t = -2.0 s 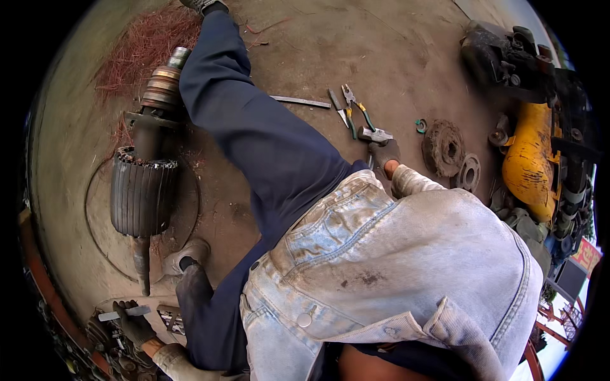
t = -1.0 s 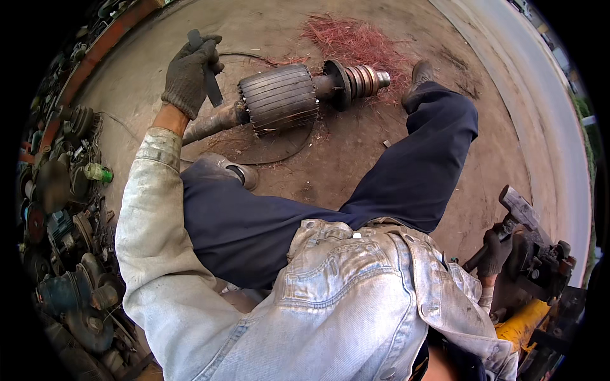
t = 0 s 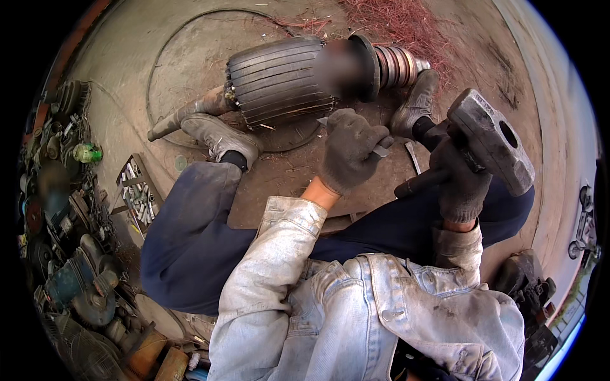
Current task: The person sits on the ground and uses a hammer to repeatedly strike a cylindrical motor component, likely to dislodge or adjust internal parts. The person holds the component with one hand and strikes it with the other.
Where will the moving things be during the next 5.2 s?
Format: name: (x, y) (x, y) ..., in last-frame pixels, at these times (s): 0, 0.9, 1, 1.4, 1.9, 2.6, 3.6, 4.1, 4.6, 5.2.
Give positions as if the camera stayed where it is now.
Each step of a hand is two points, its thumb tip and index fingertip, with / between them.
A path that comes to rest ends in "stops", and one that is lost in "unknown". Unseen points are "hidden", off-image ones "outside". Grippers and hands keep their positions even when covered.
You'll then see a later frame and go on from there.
steel sledge hammer: (477, 152) (440, 51) (423, 41) (399, 41) (385, 50) (367, 58) (365, 70) (415, 56) (397, 72) (362, 76)
flat metal chisel: (353, 136) (332, 91) (330, 88) (326, 83) (340, 78) (328, 72) (326, 81) (352, 88) (336, 89) (321, 90)
left hand: (388, 141)/(383, 137) (363, 89)/(356, 84) (362, 80)/(356, 79) (352, 71)/(347, 70) (344, 71)/(339, 71) (337, 74)/(327, 74) (335, 77)/(325, 77) (355, 78)/(344, 76) unknown
right hand: (445, 146)/(448, 131) (410, 73)/(413, 53) (396, 68)/(398, 50) (377, 71)/(382, 59) (367, 80)/(372, 69) (355, 90)/(359, 79) (356, 101)/(363, 87) (398, 86)/(398, 66) (384, 108)/(381, 86) (352, 117)/(355, 96)

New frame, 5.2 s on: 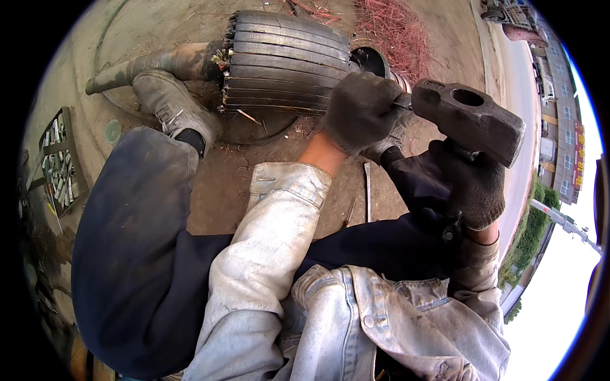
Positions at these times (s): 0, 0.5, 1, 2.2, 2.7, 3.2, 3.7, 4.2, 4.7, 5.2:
steel sledge hammer: (467, 129) (479, 136) (468, 142) (448, 149) (460, 154) (463, 152) (447, 149) (447, 144) (431, 137) (423, 133)
flat metal chisel: (398, 104) (400, 114) (396, 114) (385, 121) (391, 120) (385, 117) (374, 109) (369, 115) (337, 94) (319, 100)
left hand: (399, 104)/(401, 95) (401, 110)/(398, 101) (399, 112)/(396, 105) (390, 118)/(387, 112) (388, 120)/(393, 108) (393, 103)/(384, 101) (385, 102)/(377, 98) (378, 105)/(369, 101) (345, 84)/(332, 81) (323, 91)/(314, 86)
right hand: (438, 156)/(445, 137) (439, 161)/(446, 143) (434, 169)/(438, 153) (421, 175)/(423, 157) (424, 177)/(425, 159) (434, 180)/(433, 165) (413, 177)/(416, 155) (413, 180)/(414, 162) (405, 188)/(392, 172) (390, 182)/(382, 160)

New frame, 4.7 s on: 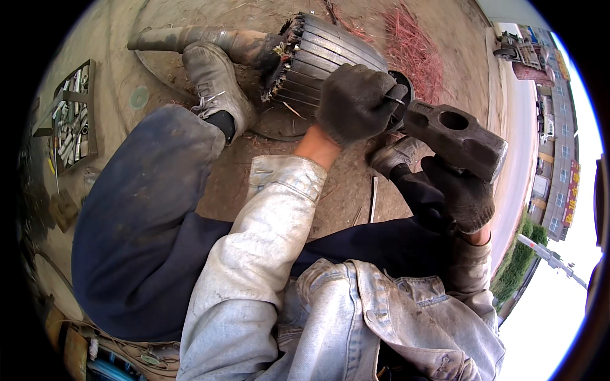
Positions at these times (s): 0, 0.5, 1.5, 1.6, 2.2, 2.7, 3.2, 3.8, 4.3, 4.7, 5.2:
steel sledge hammer: (454, 141) (450, 137) (445, 142) (442, 144) (456, 151) (453, 151) (451, 150) (442, 150) (436, 138) (423, 106) (477, 133)
flat metal chisel: (393, 100) (382, 100) (378, 92) (373, 86) (267, 51) (307, 38) (372, 84) (359, 96) (361, 79) (344, 77) (341, 45)
left hand: (400, 94)/(392, 90) (385, 95)/(381, 90) (393, 86)/(389, 81) (393, 83)/(386, 79) (209, 16)/(228, 23) (327, 18)/(327, 22) (390, 80)/(384, 77) (367, 85)/(358, 80) (362, 78)/(352, 72) (359, 83)/(349, 75) (368, 46)/(359, 44)
right hand: (431, 177)/(425, 162) (422, 170)/(420, 152) (423, 168)/(429, 144) (423, 171)/(429, 145) (435, 176)/(440, 154) (435, 178)/(441, 154) (430, 180)/(437, 153) (412, 189)/(414, 171) (408, 179)/(410, 164) (387, 148)/(395, 128) (448, 171)/(454, 147)

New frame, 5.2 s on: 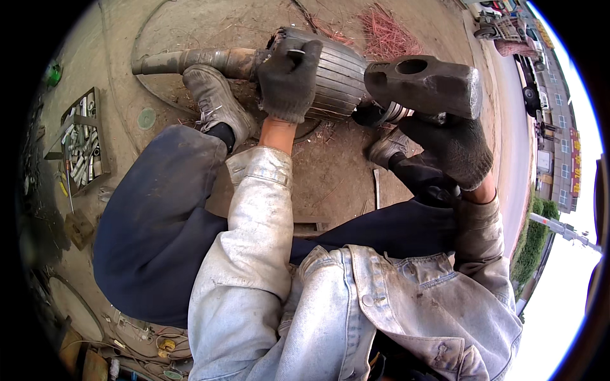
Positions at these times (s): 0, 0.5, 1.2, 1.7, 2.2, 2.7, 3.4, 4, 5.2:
steel sledge hammer: (422, 90) (466, 102) (448, 104) (446, 105) (481, 77) (470, 80) (476, 97) (478, 103) (492, 65)
flat metal chisel: (294, 52) (323, 50) (407, 69) (406, 69) (419, 77) (425, 92) (433, 112) (433, 80) (430, 78)
left hand: (315, 47)/(308, 47) (339, 33)/(339, 37) (410, 58)/(406, 61) (415, 63)/(412, 66) (430, 84)/(428, 79) (418, 80)/(418, 80) (444, 118)/(442, 115) (439, 66)/(435, 76) (438, 81)/(439, 78)
right hand: (405, 132)/(404, 110) (465, 116)/(466, 105) (449, 124)/(441, 111) (449, 126)/(441, 113) (483, 109)/(481, 94) (476, 116)/(471, 103) (486, 115)/(481, 105) (487, 120)/(483, 110) (485, 105)/(481, 93)

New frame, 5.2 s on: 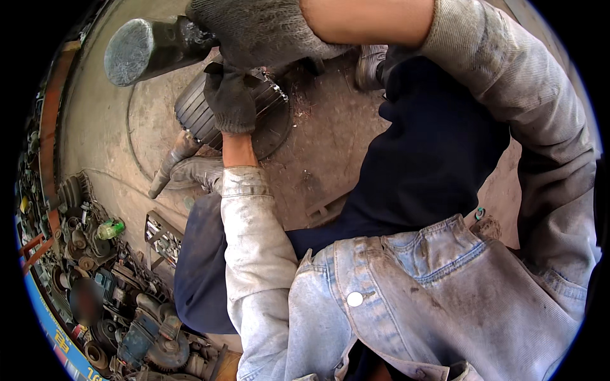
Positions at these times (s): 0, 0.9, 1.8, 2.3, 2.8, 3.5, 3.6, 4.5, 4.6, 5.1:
steel sledge hammer: (164, 48) (277, 47) (276, 142) (279, 131) (257, 142) (243, 152) (265, 143) (249, 152) (254, 141) (237, 160)
flat metal chisel: (234, 73) (184, 127) (211, 158) (211, 149) (202, 156) (203, 156) (211, 150) (211, 156) (209, 150) (207, 161)
left hand: (245, 60)/(246, 51) (160, 111)/(172, 105) (240, 144)/(232, 143) (231, 131)/(226, 131) (224, 135)/(219, 130) (221, 140)/(213, 135) (225, 137)/(217, 132) (221, 138)/(218, 136) (218, 134)/(215, 133) (214, 146)/(210, 145)
right hand: (253, 47)/(241, 38) (328, 44)/(322, 27) (268, 173)/(272, 152) (256, 159)/(264, 152) (249, 161)/(253, 152) (235, 172)/(242, 164) (239, 168)/(246, 161) (242, 170)/(249, 163) (240, 161)/(248, 156) (233, 172)/(239, 167)

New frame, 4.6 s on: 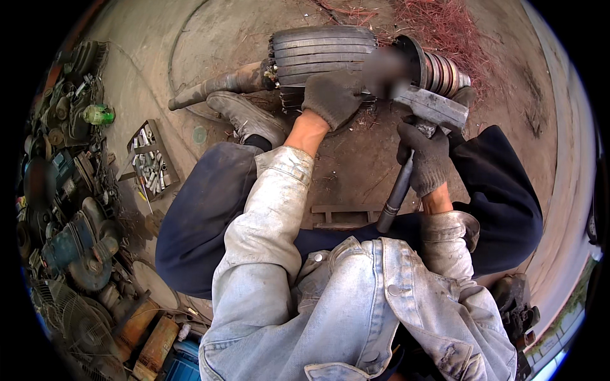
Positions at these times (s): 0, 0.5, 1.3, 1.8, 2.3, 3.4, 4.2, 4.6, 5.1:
steel sledge hammer: (424, 124) (393, 125) (418, 125) (400, 114) (411, 127) (424, 154) (462, 151) (466, 149) (448, 156)
flat metal chisel: (341, 92) (329, 100) (343, 91) (323, 88) (319, 93) (327, 137) (391, 112) (418, 109) (316, 73)
left hand: (366, 87)/(361, 84) (352, 93)/(348, 89) (376, 94)/(368, 91) (357, 92)/(352, 85) (356, 93)/(352, 87) (387, 150)/(371, 152) (436, 126)/(428, 125) (456, 141)/(448, 127) (306, 55)/(324, 60)
right hand: (397, 128)/(400, 129) (381, 131)/(385, 131) (400, 134)/(403, 138) (383, 123)/(386, 125) (377, 134)/(381, 136) (405, 154)/(409, 155) (449, 149)/(449, 153) (450, 152)/(451, 154) (432, 155)/(433, 157)

